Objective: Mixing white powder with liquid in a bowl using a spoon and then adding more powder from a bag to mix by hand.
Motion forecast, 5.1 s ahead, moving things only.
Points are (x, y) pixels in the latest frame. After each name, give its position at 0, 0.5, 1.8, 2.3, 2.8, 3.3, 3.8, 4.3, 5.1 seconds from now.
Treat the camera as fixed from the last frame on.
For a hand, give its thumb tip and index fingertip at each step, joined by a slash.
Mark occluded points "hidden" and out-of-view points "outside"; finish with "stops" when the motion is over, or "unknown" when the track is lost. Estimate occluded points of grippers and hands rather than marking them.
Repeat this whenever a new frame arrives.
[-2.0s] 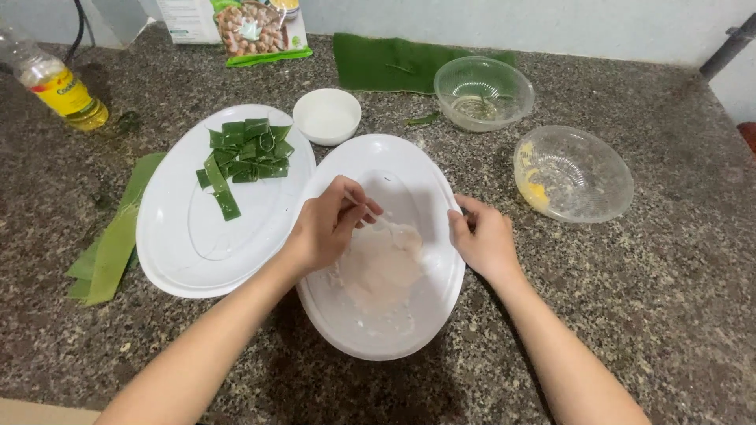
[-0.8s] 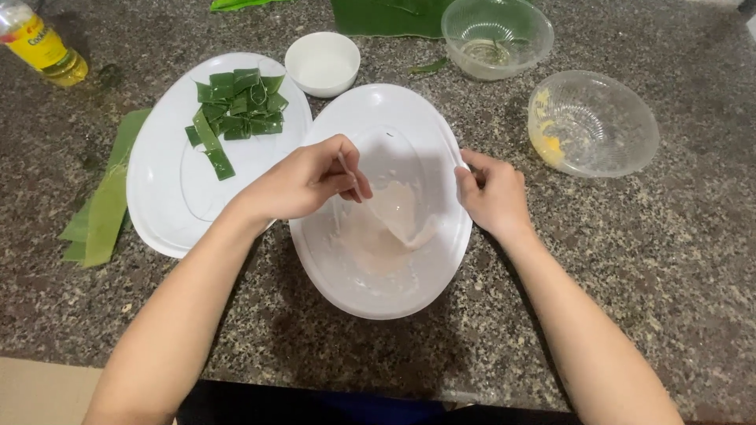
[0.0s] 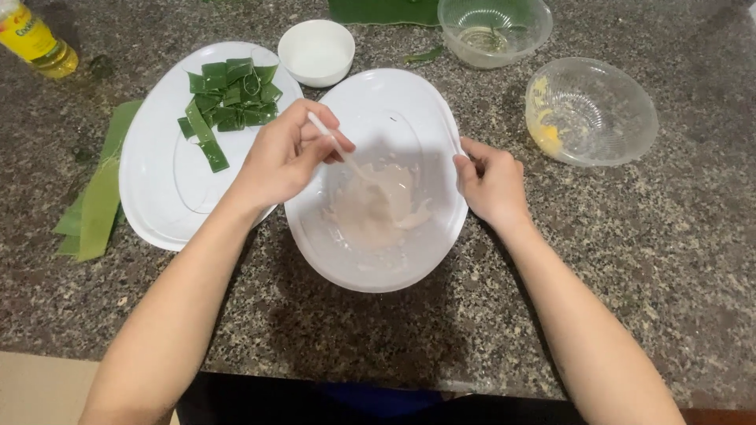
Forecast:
white plastic spoon: (351, 163) (293, 122) (363, 166) (352, 166) (341, 166) (340, 172) stops
white oval mixing dish: (377, 181) (379, 187) (380, 191) (377, 191) (379, 190) (379, 199) stops
left hand: (332, 142)/(338, 126) (263, 95)/(266, 80) (347, 145)/(358, 134) (419, 258)/(423, 253) (313, 138)/(318, 118) outside outside outside outside
right hand: (456, 157)/(455, 140) (460, 159)/(457, 138) (461, 159)/(457, 142) (458, 159)/(453, 144) (458, 157)/(457, 142) (465, 158)/(452, 142) (457, 142)/(457, 133) (444, 148)/(454, 138) (458, 138)/(498, 93)

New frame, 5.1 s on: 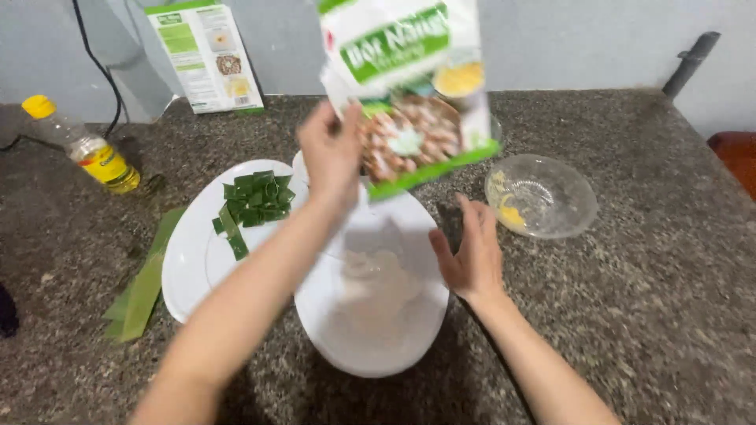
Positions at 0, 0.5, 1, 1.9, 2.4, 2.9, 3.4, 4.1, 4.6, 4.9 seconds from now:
green and white tapioca starch bag: (408, 83) (460, 205) (453, 225) (442, 240) (439, 243) (436, 252) (424, 260) (419, 260) (443, 251) (446, 240)
left hand: (364, 107)/(365, 110) (367, 217)/(361, 181) (387, 258)/(383, 263) (380, 250)/(367, 262) (371, 240)/(348, 255) (372, 265)/(362, 255) (359, 277)/(355, 264) (349, 268)/(345, 257) (390, 276)/(372, 278) (378, 243)/(373, 214)
right hand: (433, 229)/(460, 193) (495, 201)/(487, 227) (495, 216)/(507, 195) (510, 240)/(520, 223) (499, 243)/(505, 228) (500, 240)/(497, 226) (489, 248)/(483, 234) (494, 237)/(481, 236) (514, 227)/(501, 220) (517, 232)/(511, 209)

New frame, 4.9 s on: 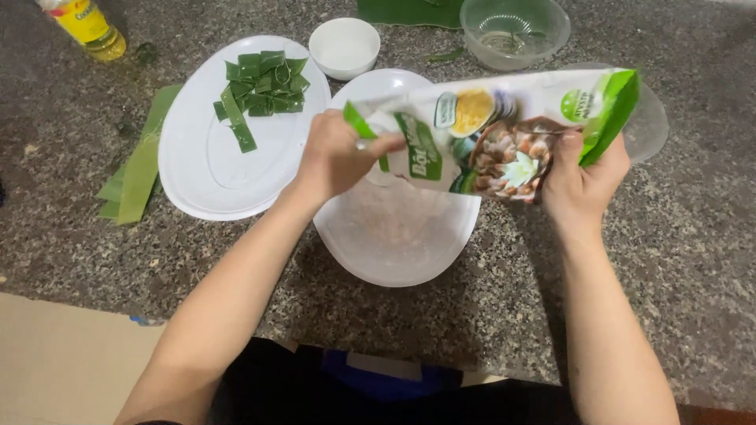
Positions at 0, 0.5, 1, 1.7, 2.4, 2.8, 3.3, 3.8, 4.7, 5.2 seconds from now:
white plastic spoon: hidden hidden hidden hidden (343, 170) (343, 170) (343, 170) (343, 170) (343, 170) (338, 190)
green and white tapioca starch bag: (487, 136) (473, 137) (484, 137) (494, 136) (541, 43) hidden hidden hidden outside outside
left hand: (404, 138)/(402, 104) (393, 123)/(351, 153) (393, 132)/(385, 147) (393, 138)/(393, 140) outside unknown
right hand: (575, 133)/(568, 111) (555, 154)/(554, 130) (589, 128)/(559, 115) (595, 131)/(568, 118) (596, 167)/(537, 148) (547, 152)/(495, 150) (513, 146)/(460, 159) (456, 223)/(428, 212) (449, 196)/(448, 208) (446, 170)/(450, 182)

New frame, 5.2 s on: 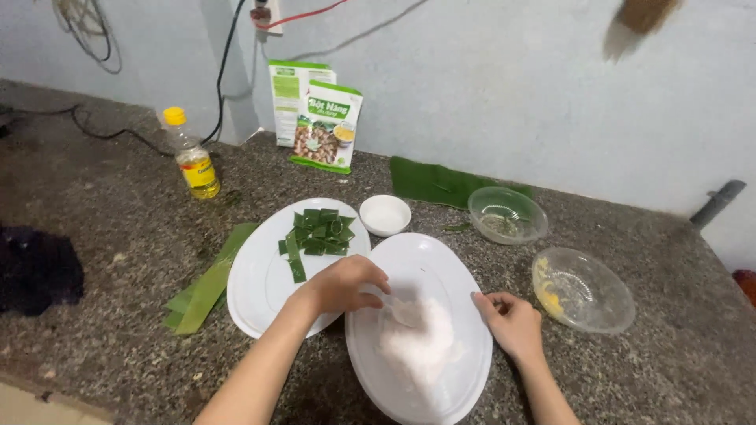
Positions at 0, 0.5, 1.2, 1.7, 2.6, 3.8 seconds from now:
white plastic spoon: (390, 305) (395, 302) (408, 288) (413, 295) (415, 272) (411, 265)
white oval mixing dish: (418, 331) (420, 313) (449, 305) (456, 305) (459, 313) (471, 310)
left hand: (381, 305)/(387, 297) (378, 291)/(385, 288) (407, 284)/(415, 276) (407, 289)/(411, 294) (414, 259)/(413, 257) (404, 256)/(407, 250)
right hand: (475, 296)/(477, 306) (480, 287)/(490, 290) (477, 297)/(487, 292) (478, 297)/(483, 291) stops

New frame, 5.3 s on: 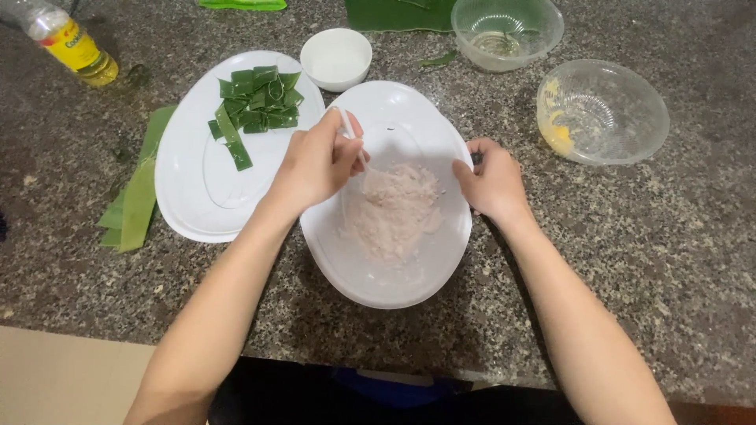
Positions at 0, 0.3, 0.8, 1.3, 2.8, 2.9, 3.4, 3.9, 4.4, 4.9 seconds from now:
white plastic spoon: (363, 161) (381, 173) (416, 196) (399, 204) (338, 163) (338, 162) (344, 179) (351, 188) (355, 167) (369, 167)
left hand: (360, 147)/(358, 141) (406, 197)/(411, 196) (422, 199)/(427, 197) (402, 203)/(402, 205) (336, 148)/(341, 145) (336, 150)/(342, 147) (344, 161)/(341, 161) (353, 173)/(350, 171) (357, 154)/(363, 135) (366, 153)/(370, 131)
right hand: (458, 161)/(463, 155) (457, 159)/(463, 153) (456, 160)/(458, 153) (456, 160)/(459, 153) (457, 163)/(460, 152) (457, 163)/(459, 151) (456, 167)/(459, 155) (461, 168)/(459, 157) (455, 164)/(455, 150) (411, 209)/(391, 193)

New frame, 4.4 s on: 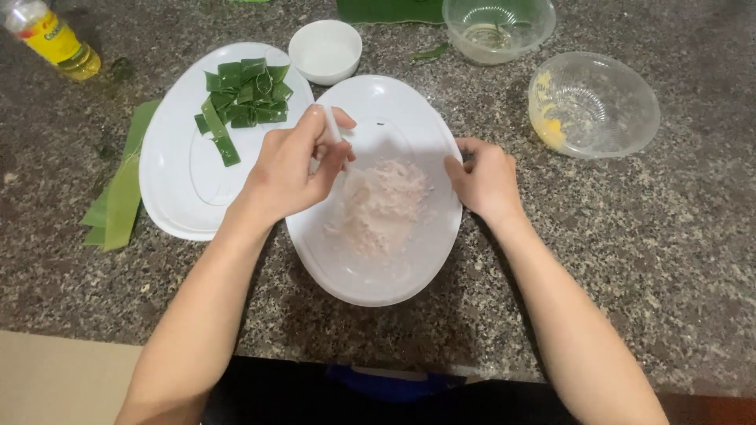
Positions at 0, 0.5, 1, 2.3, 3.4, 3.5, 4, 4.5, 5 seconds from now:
white plastic spoon: (344, 161) (358, 160) (355, 159) (353, 152) (328, 127) (331, 131) (334, 135) (317, 120) (317, 128)
left hand: (346, 147)/(351, 128) (354, 146)/(358, 123) (351, 141)/(355, 120) (352, 144)/(359, 121) (326, 115)/(324, 102) (332, 117)/(327, 105) (333, 123)/(330, 109) (316, 114)/(311, 107) (312, 121)/(308, 133)
right hand: (446, 157)/(446, 143) (401, 203)/(380, 187) (402, 214)/(379, 191) (401, 218)/(375, 193) (395, 215)/(378, 198) (394, 215)/(377, 200) (391, 209)/(383, 193) (389, 208)/(382, 199) (388, 209)/(378, 194)

